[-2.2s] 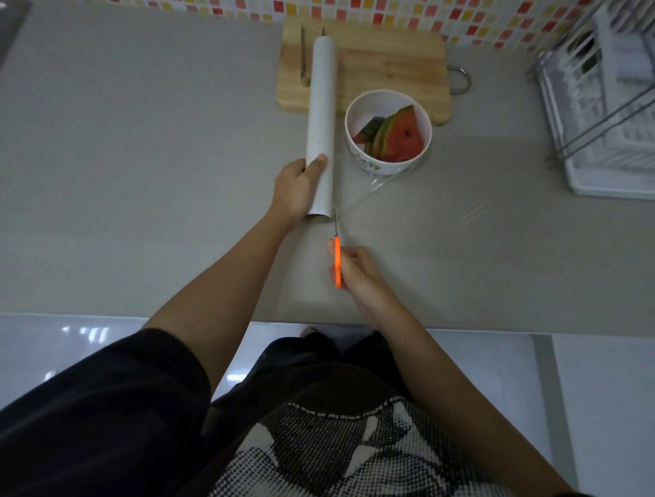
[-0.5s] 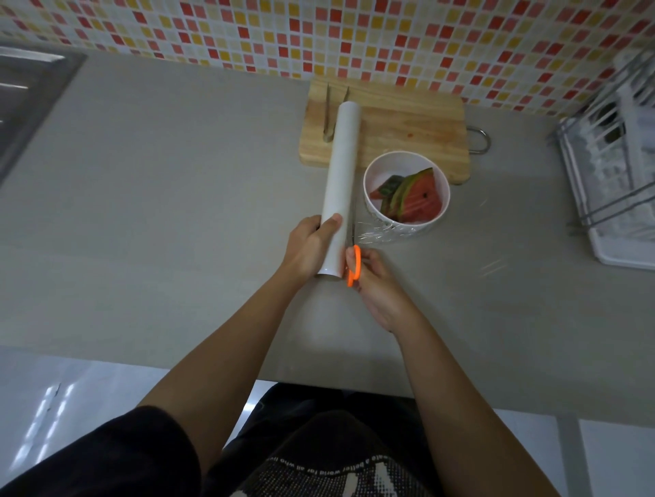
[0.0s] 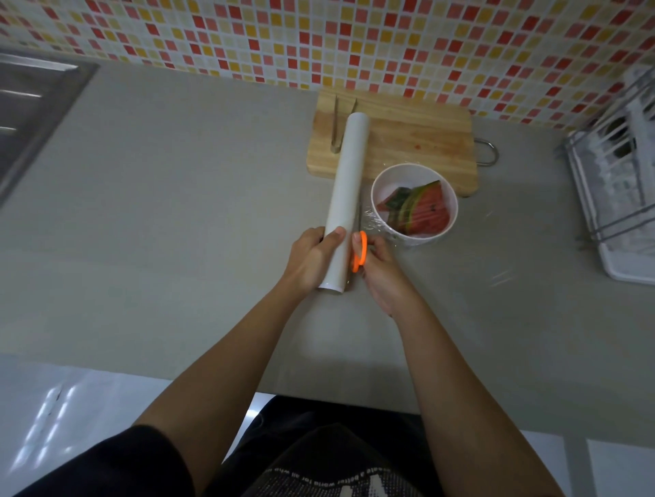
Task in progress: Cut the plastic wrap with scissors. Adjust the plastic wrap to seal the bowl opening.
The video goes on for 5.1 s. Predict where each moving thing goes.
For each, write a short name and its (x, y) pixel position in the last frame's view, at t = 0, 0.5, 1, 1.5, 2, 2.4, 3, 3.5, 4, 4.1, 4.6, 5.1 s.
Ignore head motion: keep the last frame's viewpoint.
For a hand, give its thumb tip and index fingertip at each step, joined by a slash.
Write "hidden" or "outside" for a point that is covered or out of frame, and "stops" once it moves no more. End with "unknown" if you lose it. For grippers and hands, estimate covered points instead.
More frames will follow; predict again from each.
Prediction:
white roll of plastic wrap: (345, 202) (333, 205) (312, 200) (298, 198) (276, 206) (251, 201) (260, 208) stops
orange-handled scissors: (360, 240) (352, 218) (340, 194) (334, 174) (327, 163) (296, 209) (289, 233) (298, 221) stops
white bowl of watermelon slices: (413, 203) (413, 203) (413, 203) (413, 203) (413, 203) (413, 203) (413, 203) (413, 203) (404, 203) (404, 203) (398, 230) (399, 224)
clear sheet of plastic wrap: hidden hidden hidden hidden (400, 197) (400, 197) (400, 197) (400, 197) (398, 199) (399, 199) (395, 230) (392, 230)
left hand: (343, 229)/(341, 247) (327, 234)/(329, 249) (301, 227)/(301, 239) (283, 224)/(285, 234) (260, 235)/(259, 246) (239, 227)/(243, 239) (254, 234)/(243, 221) (248, 198)/(216, 180) (348, 199)/(374, 221) (347, 189)/(378, 210) (368, 176)/(372, 207) (344, 162)/(349, 188)
right hand: (351, 234)/(352, 242) (342, 211)/(340, 218) (329, 186)/(329, 196) (323, 164)/(317, 174) (313, 154)/(312, 165) (289, 210)/(291, 226) (286, 239)/(300, 236) (295, 193)/(307, 196) (456, 176)/(425, 191) (455, 178)/(421, 191) (444, 181)/(410, 207) (455, 181)/(422, 201)

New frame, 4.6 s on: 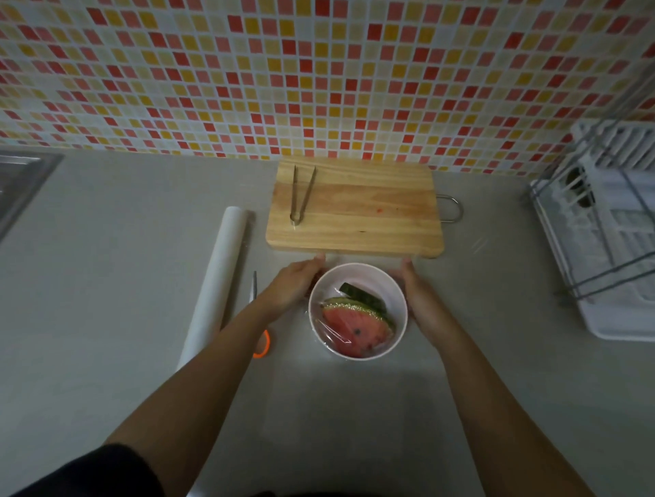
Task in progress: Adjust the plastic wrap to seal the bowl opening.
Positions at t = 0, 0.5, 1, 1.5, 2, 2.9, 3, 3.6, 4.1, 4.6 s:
left hand: (324, 253)/(334, 283) (299, 241)/(310, 263) (323, 247)/(316, 267) (320, 244)/(315, 265) (321, 245)/(316, 266) (294, 251)/(304, 276) (274, 251)/(295, 284) (284, 273)/(301, 284) (288, 275)/(293, 282) (258, 278)/(269, 285)
right hand: (400, 255)/(372, 280) (416, 250)/(386, 270) (400, 254)/(385, 268) (401, 250)/(385, 260) (401, 250)/(385, 257) (393, 265)/(381, 271) stops

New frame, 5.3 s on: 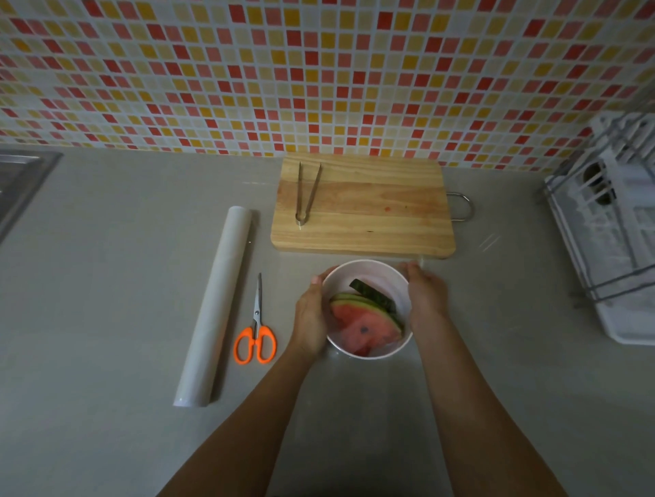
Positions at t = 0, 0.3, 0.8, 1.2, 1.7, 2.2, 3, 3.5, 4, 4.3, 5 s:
white bowl of watermelon slices: (367, 308) (368, 307) (373, 318) (373, 316) (370, 321) (365, 326) stops
clear sheet of plastic wrap: (367, 303) (368, 302) (373, 312) (373, 310) (370, 315) (365, 319) stops
left hand: (316, 276)/(344, 270) (314, 273)/(319, 267) (313, 280)/(321, 263) (359, 270)/(365, 275) (322, 240)/(353, 250) (314, 252)/(352, 262) (323, 263)/(354, 271) (309, 262)/(345, 288) (339, 258)/(370, 274) (337, 247)/(371, 282) (309, 251)/(322, 294)
right hand: (410, 263)/(396, 267) (409, 262)/(396, 266) (386, 248)/(377, 257) (381, 247)/(377, 259) (436, 266)/(424, 277) (405, 266)/(377, 265) (413, 264)/(369, 286) (433, 264)/(407, 303) (412, 271)/(374, 279) (416, 268)/(375, 292) (427, 273)/(382, 308)

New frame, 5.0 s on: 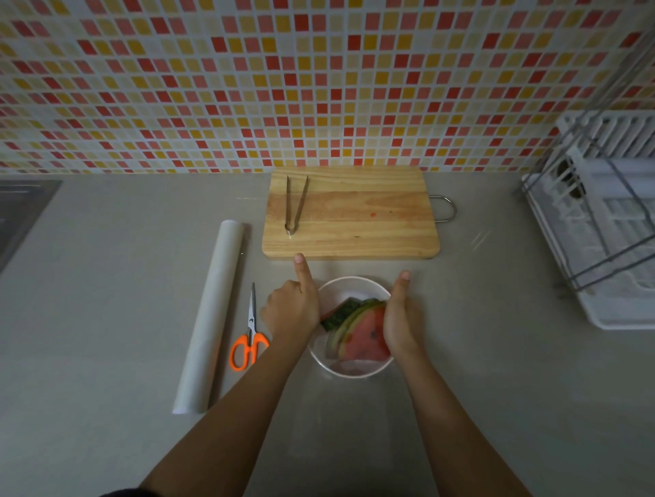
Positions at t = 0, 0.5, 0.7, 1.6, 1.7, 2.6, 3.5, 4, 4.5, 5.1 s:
left hand: (296, 258)/(313, 299) (311, 279)/(340, 276) (314, 274)/(342, 284) (290, 310)/(305, 290) (304, 314)/(324, 293) (307, 281)/(347, 290) (311, 287)/(339, 300) (313, 282)/(334, 296) (296, 292)/(318, 313) (291, 310)/(310, 293)
right hand: (408, 272)/(371, 310) (392, 267)/(357, 276) (388, 265)/(356, 287) (409, 297)/(399, 297) (410, 300)/(397, 299) (409, 284)/(376, 301) (394, 284)/(370, 284) (399, 280)/(372, 286) (410, 278)/(378, 300) (419, 282)/(378, 290)

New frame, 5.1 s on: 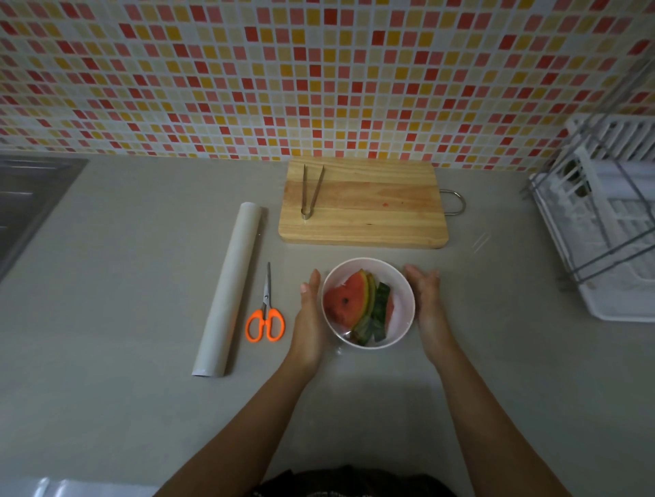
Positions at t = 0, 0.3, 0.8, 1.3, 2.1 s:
white bowl of watermelon slices: (368, 303) (368, 303) (368, 303) (360, 283) (361, 277)
clear sheet of plastic wrap: (368, 300) (368, 300) (368, 299) (360, 280) (361, 274)
left hand: (307, 285)/(324, 272) (309, 265)/(330, 256) (317, 261)/(344, 271) (307, 245)/(329, 268) (317, 248)/(326, 259)
right hand: (429, 266)/(389, 273) (422, 268)/(392, 269) (422, 271)/(389, 286) (419, 250)/(376, 263) (411, 246)/(389, 254)

